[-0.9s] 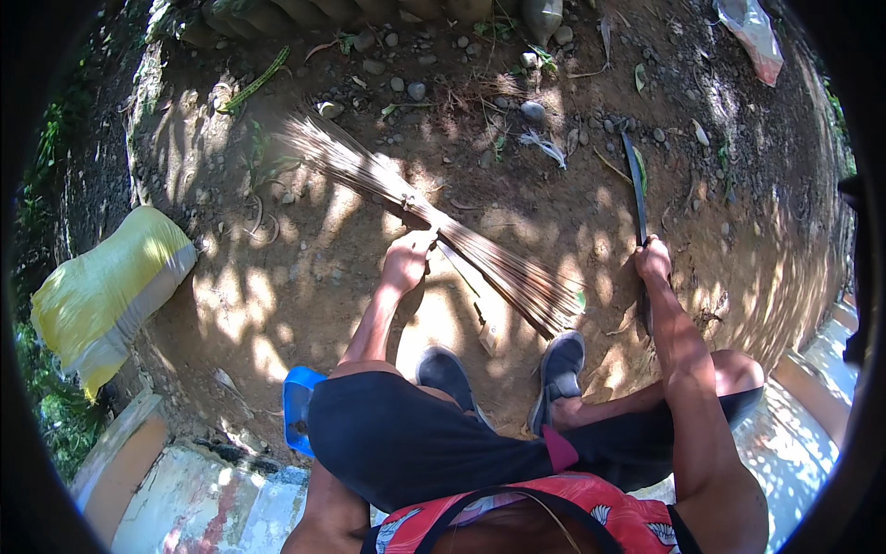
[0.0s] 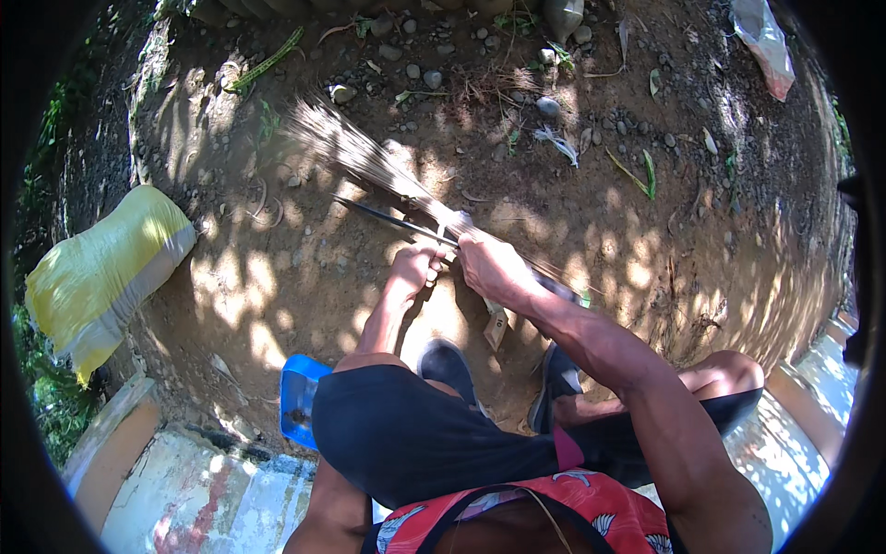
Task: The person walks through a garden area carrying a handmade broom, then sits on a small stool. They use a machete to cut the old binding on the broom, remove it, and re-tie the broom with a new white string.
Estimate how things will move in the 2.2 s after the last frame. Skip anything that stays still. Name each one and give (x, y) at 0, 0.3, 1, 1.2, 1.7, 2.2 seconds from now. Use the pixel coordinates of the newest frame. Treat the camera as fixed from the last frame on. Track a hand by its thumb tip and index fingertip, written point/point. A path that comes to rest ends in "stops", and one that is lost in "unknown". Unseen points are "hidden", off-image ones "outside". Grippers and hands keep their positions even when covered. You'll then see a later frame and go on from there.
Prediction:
handmade stick broom: (436, 209) (436, 209) (436, 209) (434, 206) (316, 108) (240, 98)
long dark machete: (440, 240) (489, 273) (574, 197) stops
left hand: (431, 249)/(442, 255) (390, 231)/(397, 237) (415, 222)/(420, 217) (427, 219)/(434, 217) (344, 110)/(364, 137) (301, 143)/(303, 153)
right hand: (473, 266)/(475, 258) (508, 291)/(514, 288) (518, 246)/(534, 213) (487, 262)/(496, 229) (414, 245)/(426, 190) (462, 226)/(475, 208)

